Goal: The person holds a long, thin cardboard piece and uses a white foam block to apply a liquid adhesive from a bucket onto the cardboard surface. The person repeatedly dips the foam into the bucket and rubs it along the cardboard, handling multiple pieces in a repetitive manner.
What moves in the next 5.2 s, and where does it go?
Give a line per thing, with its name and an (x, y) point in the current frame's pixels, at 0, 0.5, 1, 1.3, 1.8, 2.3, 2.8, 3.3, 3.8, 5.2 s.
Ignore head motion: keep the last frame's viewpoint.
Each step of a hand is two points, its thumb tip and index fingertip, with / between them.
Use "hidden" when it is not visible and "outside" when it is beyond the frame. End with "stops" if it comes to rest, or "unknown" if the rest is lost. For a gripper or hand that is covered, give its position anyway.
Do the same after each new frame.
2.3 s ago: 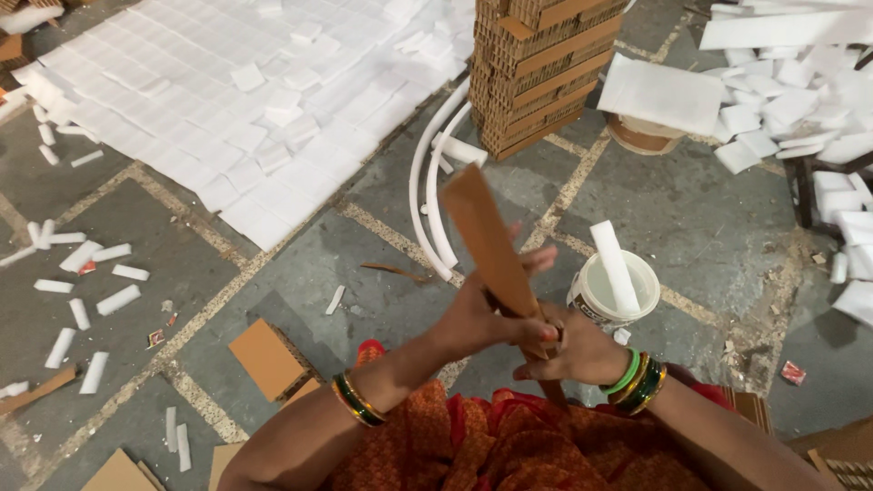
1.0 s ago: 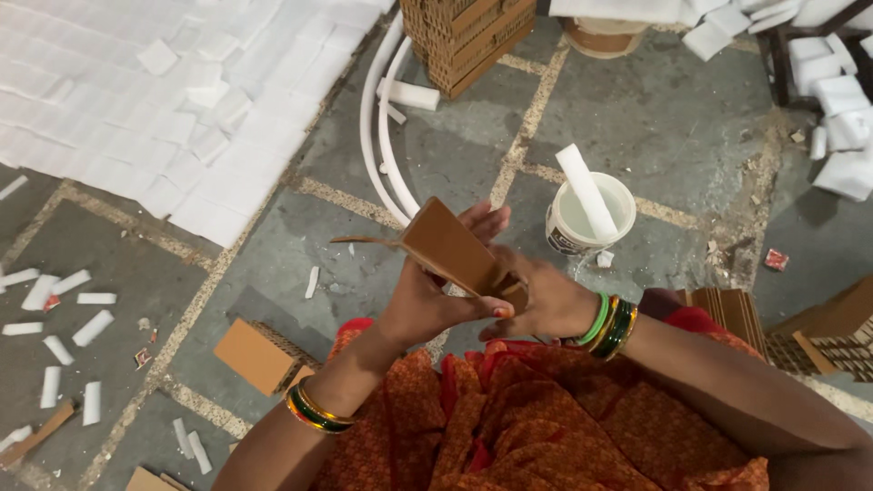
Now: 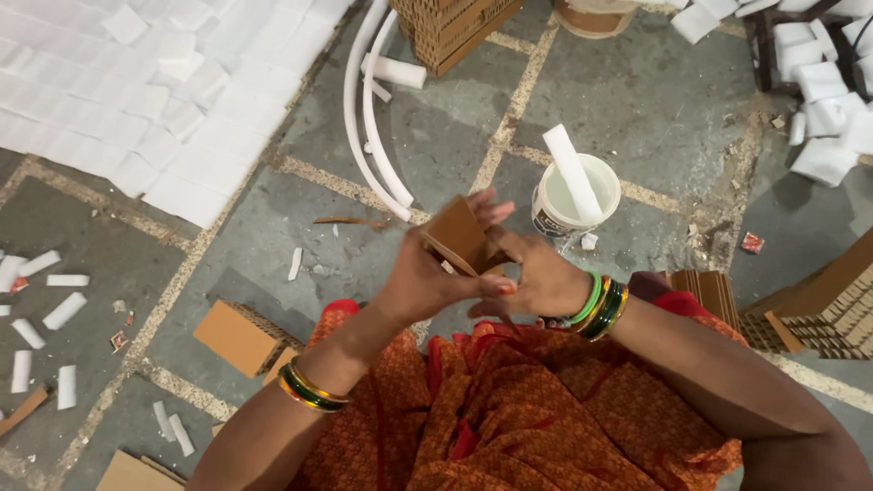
long brown cardboard angle strip: (467, 245) (471, 256) (531, 220) (575, 205) (626, 171) (688, 192) (647, 208) (689, 188) (703, 194) (539, 159)
left hand: (504, 285)/(487, 187) (506, 299)/(503, 222) (503, 309)/(477, 177) (537, 315)/(524, 260) (602, 295)/(579, 210) (598, 306)/(592, 242) (601, 299)/(562, 202) (585, 277)/(559, 212) (597, 284)/(576, 247) (545, 244)/(541, 178)
right hand: (479, 318)/(470, 245) (497, 311)/(490, 274) (516, 254)/(507, 220) (563, 235)/(552, 193) (739, 205)/(735, 98) (555, 225)/(588, 144) (693, 149)/(751, 94) (832, 118)/(810, 96) (842, 137)/(838, 88) (528, 119)/(627, 31)

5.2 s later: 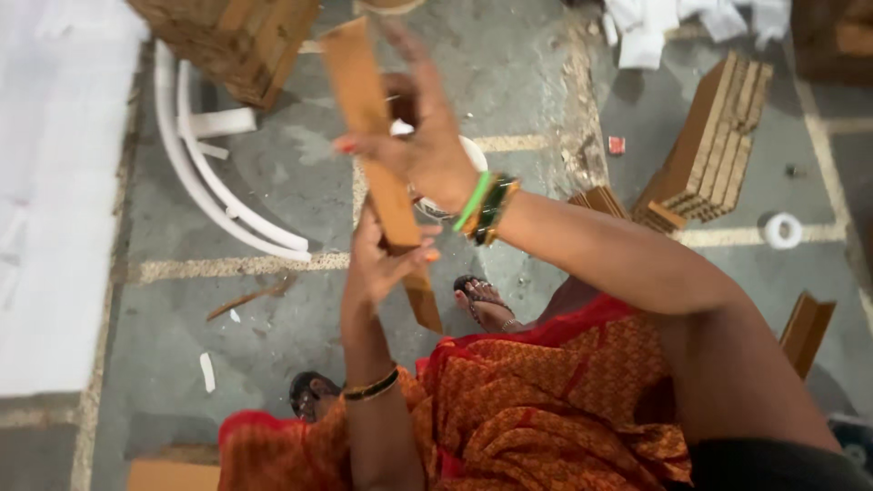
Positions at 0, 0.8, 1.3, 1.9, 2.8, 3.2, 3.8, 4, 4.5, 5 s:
long brown cardboard angle strip: (382, 175) (246, 236) (241, 266) (249, 284) (264, 285) (315, 235) (377, 253) (365, 254) (365, 253) (412, 224)
white foam applicator strip: (404, 131) (434, 158) (422, 182) (468, 164) (468, 168) (485, 151) (489, 171) (494, 176) (486, 157) (406, 91)
left hand: (431, 250)/(401, 184) (358, 239)/(290, 200) (358, 241)/(274, 203) (355, 242)/(278, 207) (364, 242)/(302, 203) (378, 247)/(328, 217) (375, 241)/(360, 228) (361, 242)/(340, 225) (353, 240)/(344, 214) (399, 219)/(396, 170)
right hand: (346, 145)/(393, 23) (431, 172)/(431, 130) (435, 192)/(434, 167) (462, 178)/(478, 159) (468, 152)/(477, 164) (496, 135)/(488, 147) (492, 163)/(495, 173) (494, 171)/(502, 181) (496, 144)/(492, 159) (406, 138)/(411, 78)

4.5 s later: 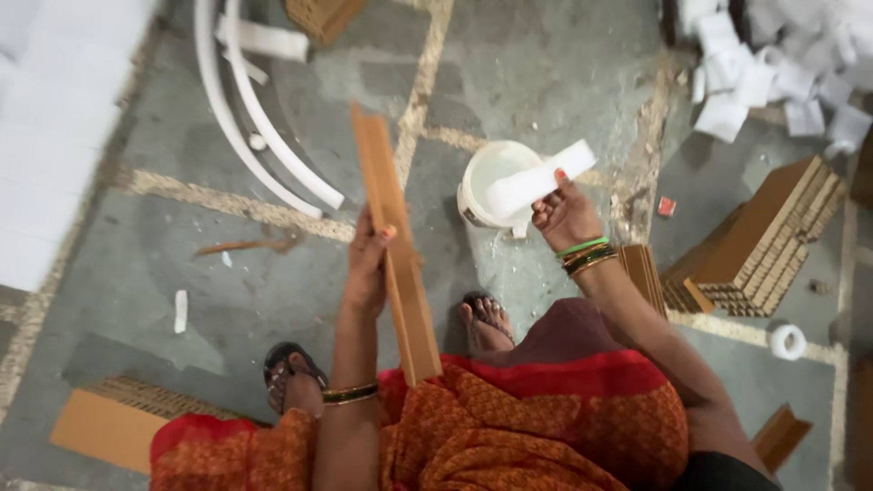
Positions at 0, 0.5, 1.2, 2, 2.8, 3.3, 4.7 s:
long brown cardboard angle strip: (396, 245) (468, 240) (475, 270) (486, 268) (463, 267) (485, 276) (478, 272)
white foam applicator strip: (542, 179) (534, 108) (534, 155) (602, 93) (488, 234) (553, 214) (588, 120)
left hand: (389, 229)/(383, 194) (461, 235)/(466, 174) (474, 256)/(494, 202) (483, 280)/(492, 218) (448, 251)/(475, 216) (477, 275)/(493, 218) (478, 279)/(485, 218)
right hand: (560, 171)/(548, 184) (516, 159)/(550, 95) (522, 180)/(554, 137) (571, 124)/(619, 73) (488, 250)/(496, 210) (550, 191)/(559, 159) (541, 172)/(573, 129)

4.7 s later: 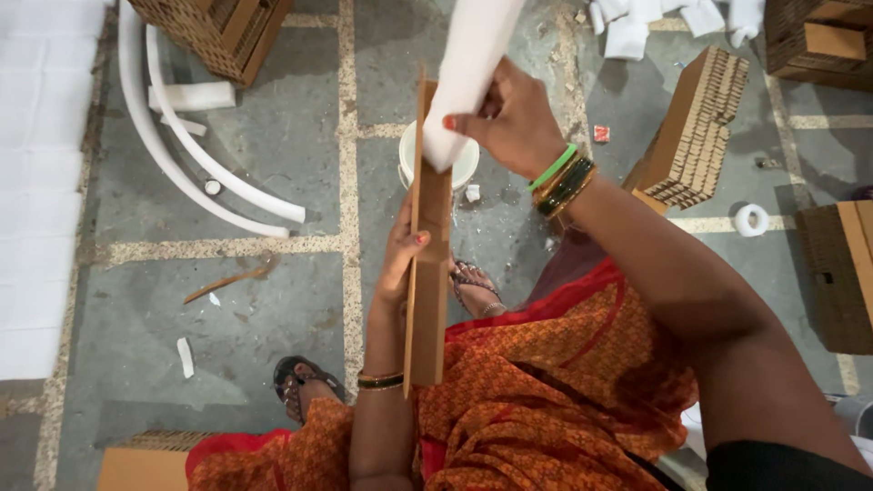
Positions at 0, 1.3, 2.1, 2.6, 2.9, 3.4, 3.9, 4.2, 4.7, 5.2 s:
long brown cardboard angle strip: (430, 232) (430, 226) (359, 195) (288, 204) (247, 212) (307, 180) (374, 174) (363, 174) stops
white foam applicator strip: (471, 65) (473, 70) (405, 178) (383, 260) (406, 301) (477, 174) (427, 174) (426, 171) (424, 233) (412, 251)
left hand: (427, 235)/(425, 184) (424, 241)/(423, 182) (349, 209)/(339, 169) (303, 223)/(267, 191) (265, 237)/(237, 207) (315, 220)/(288, 172) (400, 207)/(354, 164) (392, 210)/(350, 162) (375, 200)/(375, 155) (373, 202)/(380, 158)
right hand: (448, 123)/(463, 78) (451, 105)/(469, 56) (399, 245)/(401, 197) (415, 296)/(400, 252) (442, 297)/(418, 271) (428, 229)/(421, 195) (408, 209)/(397, 187) (416, 218)/(403, 192) (417, 244)/(400, 207) (421, 249)/(396, 217)

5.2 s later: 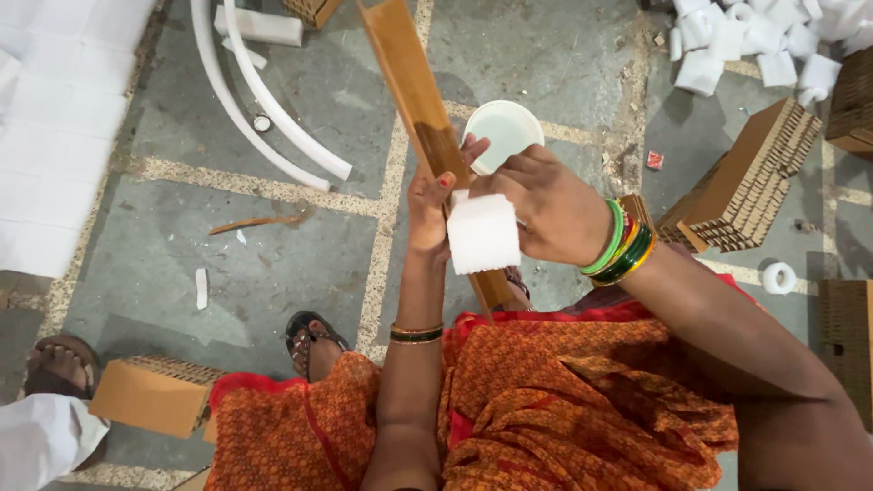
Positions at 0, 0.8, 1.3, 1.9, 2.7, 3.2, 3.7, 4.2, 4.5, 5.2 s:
long brown cardboard angle strip: (436, 147) (344, 161) (375, 154) (271, 179) (312, 184) (384, 142) (384, 152) (295, 185) (264, 184) (234, 204)
white foam applicator strip: (483, 232) (499, 319) (547, 146) (501, 187) (513, 169) (526, 145) (515, 162) (483, 191) (482, 194) (546, 99)
left hand: (447, 174)/(454, 131) (345, 183)/(357, 114) (420, 212)/(415, 122) (365, 237)/(344, 150) (437, 240)/(407, 149) (465, 238)/(438, 144) (451, 238)/(419, 147) (394, 238)/(358, 148) (363, 235)/(320, 149) (231, 217)/(233, 165)
right hand: (490, 232)/(477, 193) (526, 282)/(494, 276) (499, 207)/(507, 171) (477, 247)/(478, 219) (485, 208)/(487, 195) (497, 188)/(492, 168) (477, 223)/(480, 189) (470, 240)/(475, 184) (474, 240)/(481, 186) (520, 150)/(543, 101)

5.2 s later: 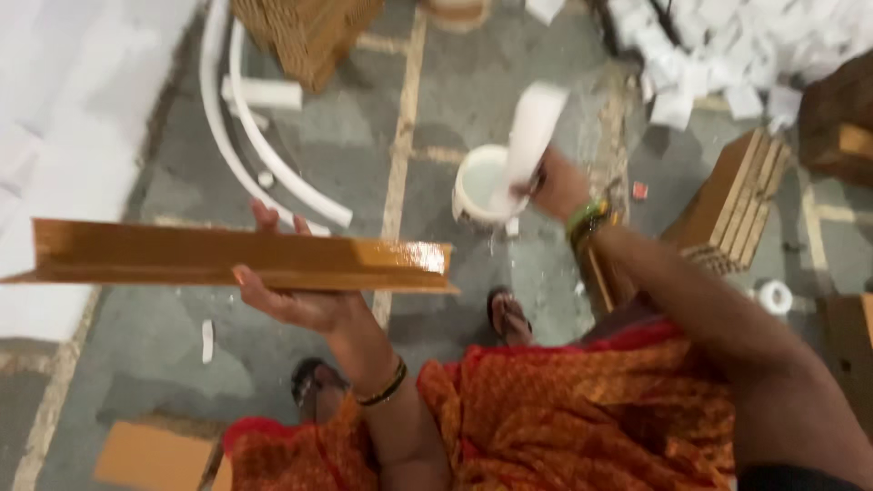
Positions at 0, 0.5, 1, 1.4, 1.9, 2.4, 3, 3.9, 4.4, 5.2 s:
long brown cardboard angle strip: (243, 259) (211, 287) (213, 275) (214, 263) (402, 241) (476, 246) (490, 251) (508, 266) (495, 271) (490, 272)
white foam applicator strip: (529, 143) (510, 160) (510, 161) (491, 169) (544, 65) (618, 149) (603, 197) (642, 153) (644, 143) (629, 122)
left hand: (241, 272)/(241, 222) (212, 296)/(223, 254) (228, 286)/(225, 247) (244, 276)/(218, 238) (369, 202)/(419, 197) (455, 211)/(514, 203) (470, 234)/(530, 207) (493, 255)/(556, 232) (484, 246)/(542, 219) (477, 244)/(530, 215)
right hand: (509, 191)/(527, 145) (491, 179)/(520, 157) (487, 172)/(503, 161) (472, 173)/(477, 178) (523, 92)/(514, 85) (552, 174)/(568, 148) (553, 161)/(589, 136) (601, 106)/(630, 89) (577, 151)/(597, 127) (566, 128)/(600, 102)

